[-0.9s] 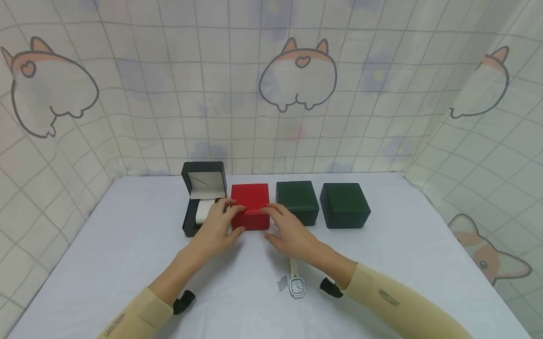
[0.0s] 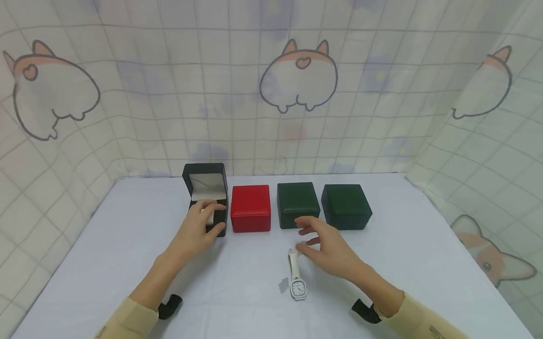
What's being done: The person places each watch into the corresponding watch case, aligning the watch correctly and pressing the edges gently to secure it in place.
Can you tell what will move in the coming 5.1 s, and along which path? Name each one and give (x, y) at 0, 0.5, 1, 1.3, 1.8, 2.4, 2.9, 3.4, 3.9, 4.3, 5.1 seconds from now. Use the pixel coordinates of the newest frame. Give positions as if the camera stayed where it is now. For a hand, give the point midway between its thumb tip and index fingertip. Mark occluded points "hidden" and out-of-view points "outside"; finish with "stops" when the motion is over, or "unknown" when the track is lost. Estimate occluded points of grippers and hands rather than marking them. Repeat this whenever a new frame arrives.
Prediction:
white wristwatch: (297, 286) (297, 286) (297, 286) (297, 286) (298, 286) (298, 287) (297, 287) (298, 290) (297, 288) (296, 285) (295, 271)
left hand: (225, 215) (215, 211) (212, 210) (211, 210) (210, 210) (210, 213) (209, 213) (211, 210) stops
right hand: (294, 232) (302, 242) (300, 250) (300, 254) (296, 262) (294, 270) (294, 271) (296, 279) (293, 274) (292, 271) (292, 256)

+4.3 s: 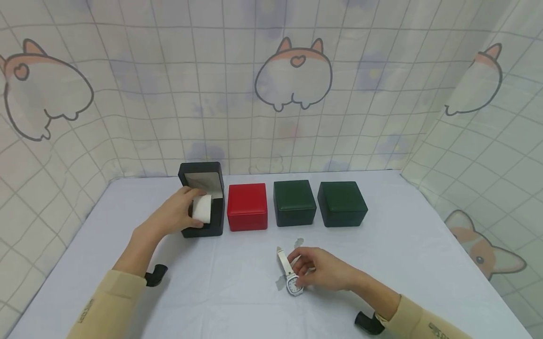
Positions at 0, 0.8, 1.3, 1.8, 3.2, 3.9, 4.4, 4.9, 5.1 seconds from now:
white watch pillow: (202, 208) (208, 209) (218, 218) (232, 230) (256, 243) (263, 243) (264, 241) (262, 234) (263, 234)
white wristwatch: (293, 282) (292, 268) (290, 265) (288, 261) (282, 254) (280, 253) (277, 253) (277, 244) (277, 242)
left hand: (206, 207) (210, 207) (221, 217) (234, 227) (257, 237) (266, 237) (269, 236) (267, 231) (267, 230)
right hand: (289, 269) (289, 254) (287, 250) (286, 246) (280, 238) stops

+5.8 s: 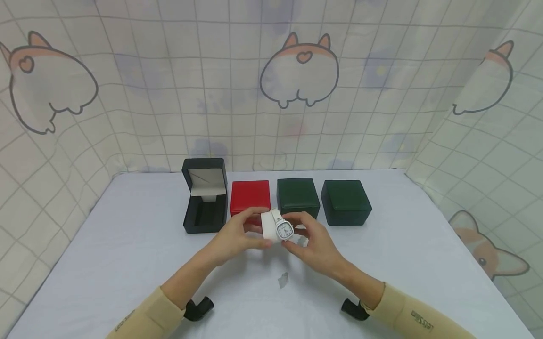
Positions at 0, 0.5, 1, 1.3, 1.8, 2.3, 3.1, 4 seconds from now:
white wristwatch: (284, 230) (283, 224) (284, 224) (286, 225) (281, 233) (285, 242) stops

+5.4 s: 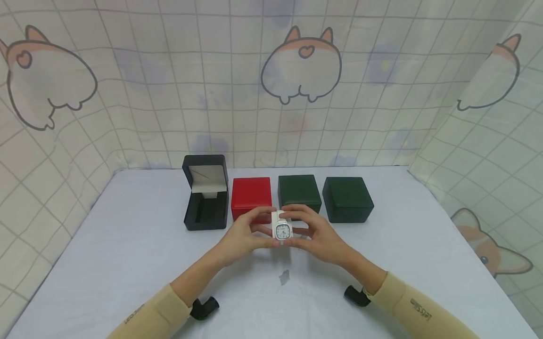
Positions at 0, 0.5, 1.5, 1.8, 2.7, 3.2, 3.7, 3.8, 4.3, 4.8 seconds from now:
white watch pillow: (281, 226) (281, 224) (279, 225) (277, 223) (263, 222) (251, 221) (233, 215) (228, 213) (216, 206) (206, 203)
white wristwatch: (283, 231) (283, 227) (280, 225) (279, 223) (264, 223) (251, 222) (230, 216) (226, 214) (213, 207) (205, 203)
left hand: (277, 223) (277, 221) (275, 221) (274, 220) (261, 219) (249, 218) (230, 213) (226, 212) (214, 205) (206, 200)

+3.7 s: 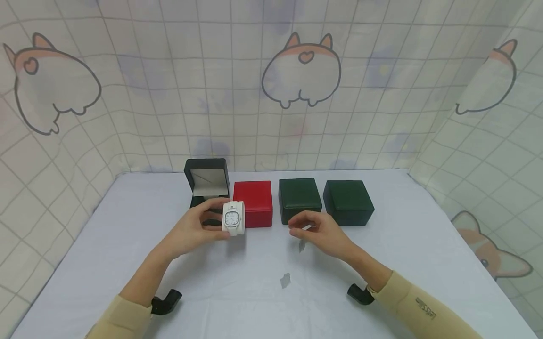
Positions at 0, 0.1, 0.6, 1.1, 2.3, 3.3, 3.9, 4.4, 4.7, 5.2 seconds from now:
white watch pillow: (234, 218) (230, 215) (217, 209) (207, 206) stops
white wristwatch: (232, 218) (227, 216) (215, 210) (207, 206) stops
left hand: (231, 216) (228, 215) (215, 208) (207, 203) (207, 205) (200, 200) (185, 167) (196, 158) (201, 159) (204, 164)
right hand: (288, 226) (288, 227) (289, 229) (289, 231) (288, 232) (271, 197) (257, 177) (238, 167) (228, 165) (219, 164)

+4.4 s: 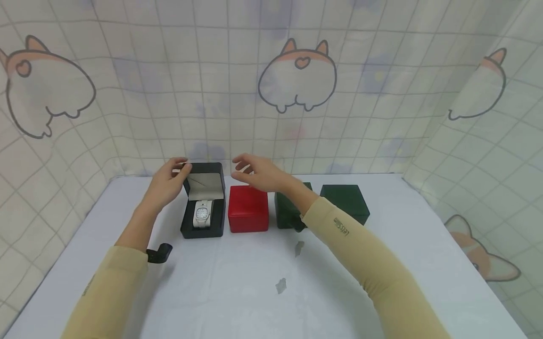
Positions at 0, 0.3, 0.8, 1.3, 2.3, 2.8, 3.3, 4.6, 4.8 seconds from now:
black watch box: (203, 200) (204, 200) (203, 201) (203, 202) (203, 205) (203, 206) (203, 208) stops
left hand: (192, 162) (197, 162) (200, 167) (200, 170) (201, 178) (199, 181) (198, 185) (198, 193) (198, 195)
right hand: (234, 170) (224, 168) (215, 167) (212, 170) (209, 180) (209, 183) (209, 185) (208, 194) (207, 196)

